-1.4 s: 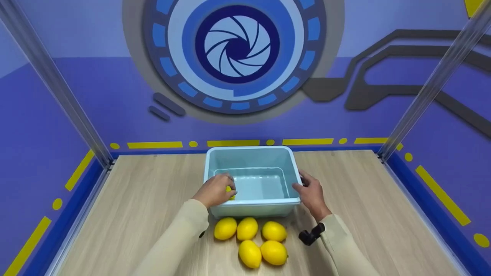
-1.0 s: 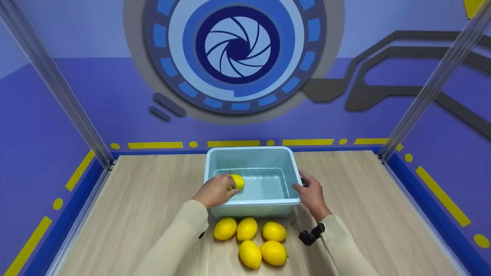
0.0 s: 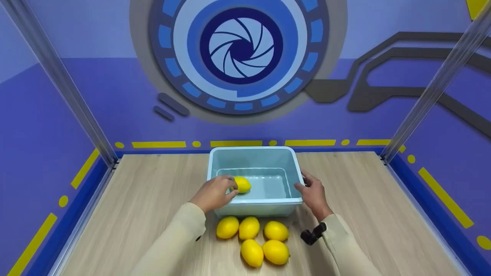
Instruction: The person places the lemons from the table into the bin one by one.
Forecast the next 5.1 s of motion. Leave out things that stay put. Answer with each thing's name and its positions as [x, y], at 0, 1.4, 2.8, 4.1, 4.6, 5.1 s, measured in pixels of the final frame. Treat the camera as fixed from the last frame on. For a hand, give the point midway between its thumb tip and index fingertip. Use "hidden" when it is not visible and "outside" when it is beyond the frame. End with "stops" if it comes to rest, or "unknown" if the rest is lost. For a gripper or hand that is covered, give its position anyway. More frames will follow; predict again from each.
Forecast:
left hand: [241, 194] [246, 199] [246, 217] [240, 228] [238, 232] [239, 232]

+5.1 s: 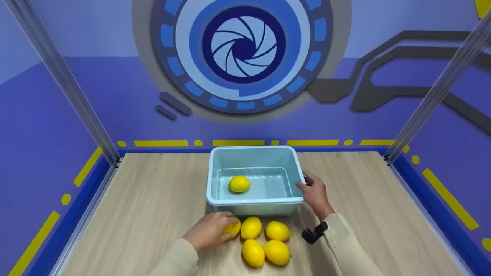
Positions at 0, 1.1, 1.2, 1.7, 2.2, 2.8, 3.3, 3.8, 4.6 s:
yellow lemon: [230, 228] [226, 236] stops
left hand: [240, 232] [235, 234] [235, 235] [236, 238] [237, 240] stops

